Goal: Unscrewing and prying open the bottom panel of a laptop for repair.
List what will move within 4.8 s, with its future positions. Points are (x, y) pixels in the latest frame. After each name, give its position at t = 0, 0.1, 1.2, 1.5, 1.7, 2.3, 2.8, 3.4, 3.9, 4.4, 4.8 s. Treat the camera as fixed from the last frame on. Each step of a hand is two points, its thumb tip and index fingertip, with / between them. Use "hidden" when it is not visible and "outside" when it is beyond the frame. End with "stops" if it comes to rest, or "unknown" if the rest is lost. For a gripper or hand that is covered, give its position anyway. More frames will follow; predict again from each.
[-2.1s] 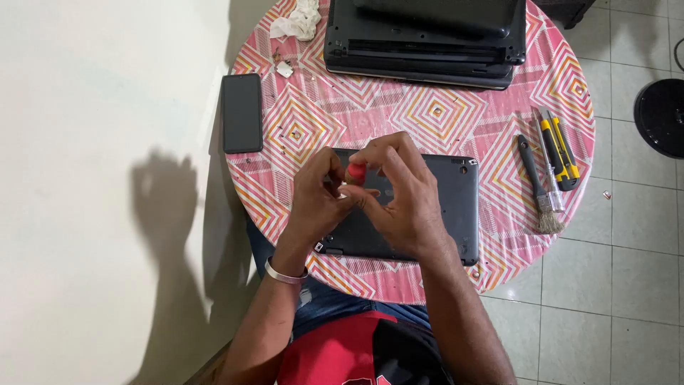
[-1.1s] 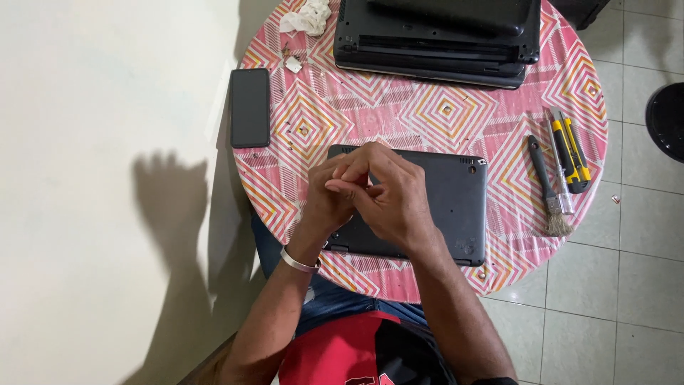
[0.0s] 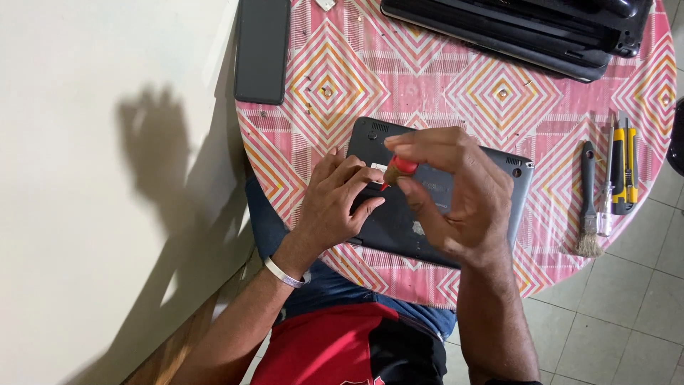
red screwdriver with brown-wrapped handle: (394, 174) (397, 177) (405, 173) (392, 176) (410, 173) (412, 173) (430, 177) (407, 175) (422, 187) (412, 184) (421, 179)
right hand: (400, 175)/(401, 155) (414, 180)/(402, 166) (435, 170)/(398, 150) (389, 189)/(385, 158) (407, 198)/(403, 145) (393, 196)/(410, 147) (417, 171)/(411, 139) (418, 169)/(410, 159) (438, 204)/(412, 179) (407, 178)/(422, 165) (417, 184)/(416, 163)

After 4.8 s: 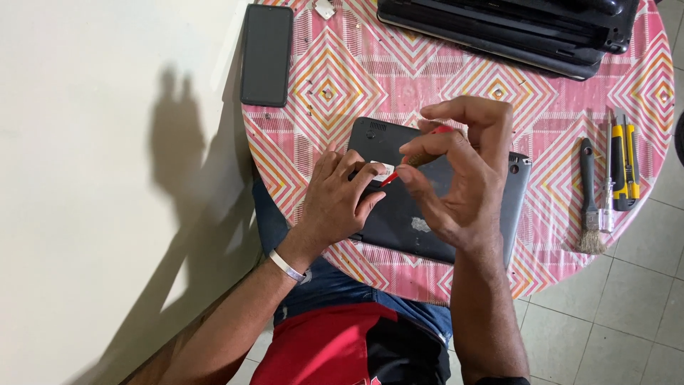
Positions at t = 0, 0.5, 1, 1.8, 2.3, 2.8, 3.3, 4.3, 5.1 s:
red screwdriver with brown-wrapped handle: (408, 163) (415, 173) (404, 164) (410, 208) (406, 204) hidden hidden (408, 205) (417, 207)
left hand: (382, 192)/(381, 170) (382, 192)/(381, 170) (382, 191)/(381, 171) (384, 185)/(390, 172) (382, 184)/(373, 181) (377, 188)/(370, 185) (383, 188)/(370, 184) (383, 181)/(370, 181) (383, 191)/(382, 174)
right hand: (404, 165)/(405, 150) (427, 155)/(427, 112) (392, 178)/(419, 128) (391, 205)/(394, 186) (391, 207)/(393, 190) (393, 207)/(394, 190) (393, 207)/(396, 193) (393, 208)/(395, 191) (403, 208)/(396, 178)

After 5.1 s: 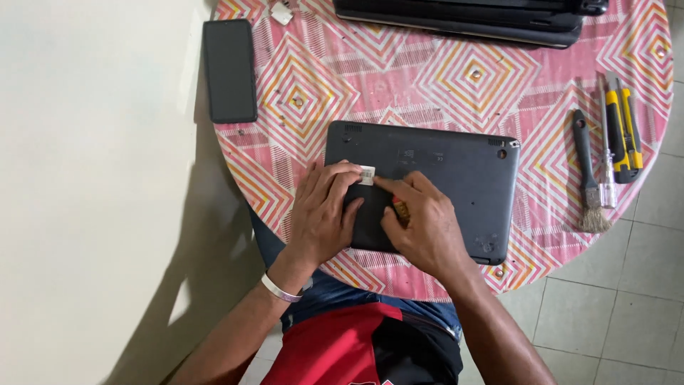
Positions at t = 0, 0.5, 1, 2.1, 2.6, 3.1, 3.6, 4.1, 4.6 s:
red screwdriver with brown-wrapped handle: (401, 209) (360, 190) (346, 186) (336, 174) (338, 175) (325, 185) (323, 213) (335, 201) (372, 182)
left hand: (364, 196)/(360, 179) (360, 196)/(357, 182) (360, 192)/(361, 181) (355, 195)/(360, 174) (353, 195)/(359, 174) (353, 195)/(359, 170) (353, 195)/(353, 191) (359, 198)/(359, 187) (368, 195)/(362, 182)
right hand: (386, 211)/(376, 180) (413, 170)/(402, 176) (382, 166)/(370, 182) (354, 158)/(329, 165) (341, 173)/(328, 158) (336, 182)/(313, 158) (342, 201)/(306, 195) (329, 207)/(321, 187) (381, 166)/(354, 170)

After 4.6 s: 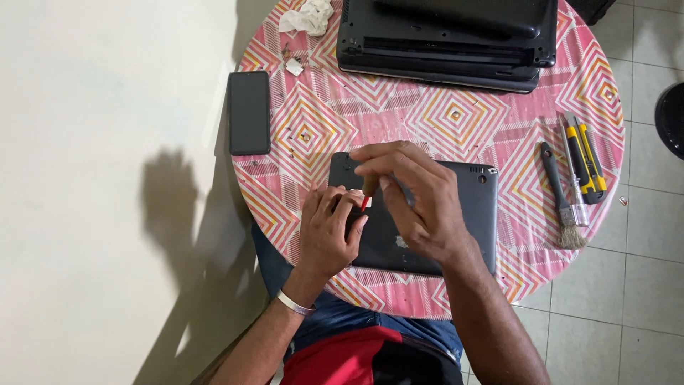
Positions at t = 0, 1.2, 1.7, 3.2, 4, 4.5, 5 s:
red screwdriver with brown-wrapped handle: (370, 188) (390, 206) (388, 207) (388, 210) (405, 209) (412, 211) (407, 214)
left hand: (367, 214)/(361, 203) (351, 208)/(340, 186) (357, 223)/(360, 211) (358, 209)/(355, 206) (364, 215)/(360, 198) (359, 209)/(357, 206) (347, 200)/(351, 197)
right hand: (377, 175)/(355, 179) (366, 224)/(368, 186) (368, 222)/(369, 196) (370, 219)/(375, 196) (390, 208)/(384, 190) (400, 200)/(393, 187) (399, 196)/(395, 184)

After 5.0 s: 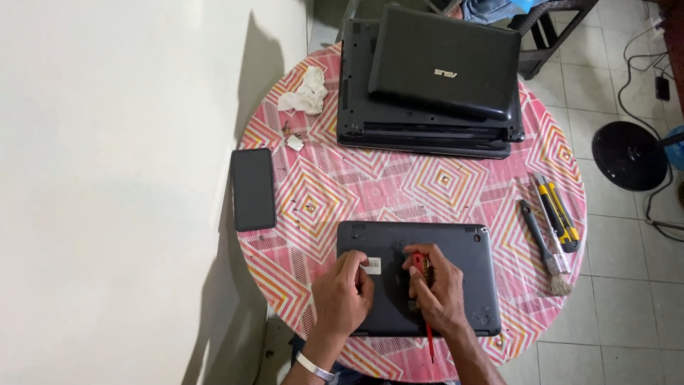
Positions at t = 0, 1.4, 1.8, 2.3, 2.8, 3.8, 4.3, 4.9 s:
red screwdriver with brown-wrapped handle: (422, 282) (440, 272) (410, 263) (405, 266) (395, 268) (416, 276) (407, 253) (407, 251)
left hand: (360, 270)/(365, 267) (353, 266)/(353, 267) (351, 265)/(353, 269) (353, 266)/(353, 267) (368, 272)/(376, 258) (418, 281)/(435, 267) (443, 246)/(404, 241) (439, 261)/(430, 227)
right hand: (413, 266)/(405, 252) (466, 252)/(474, 240) (418, 263)/(432, 250) (415, 268)/(425, 253) (408, 270)/(391, 254) (389, 273)/(380, 278) (390, 276)/(386, 277) (396, 273)/(385, 275)

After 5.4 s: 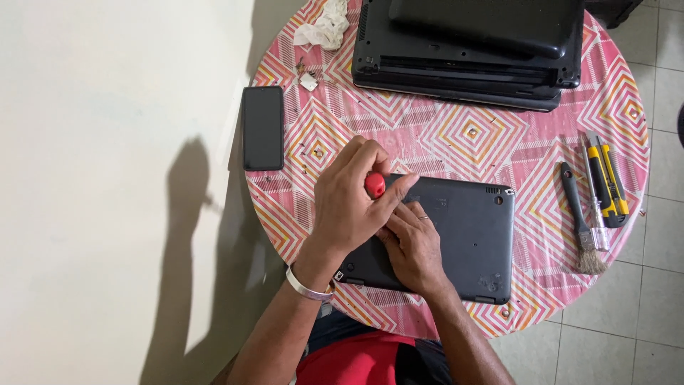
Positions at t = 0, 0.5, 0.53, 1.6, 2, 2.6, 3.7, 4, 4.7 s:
red screwdriver with brown-wrapped handle: (375, 188) (334, 203) (331, 205) (325, 189) (350, 137) (345, 139) (358, 130) (350, 148) (354, 138)
left hand: (414, 176)/(382, 176) (347, 173)/(324, 196) (335, 174)/(316, 198) (329, 184)/(330, 159) (356, 142)/(356, 114) (356, 140)/(345, 124) (367, 140)/(366, 113) (377, 140)/(345, 139) (368, 158)/(357, 129)
right hand: (372, 228)/(374, 228) (390, 238)/(371, 224) (390, 239)/(371, 224) (355, 200)/(355, 198) (347, 167)/(349, 166) (350, 168)/(352, 169) (344, 168)/(347, 163) (379, 139)/(376, 104) (330, 139)/(323, 127)

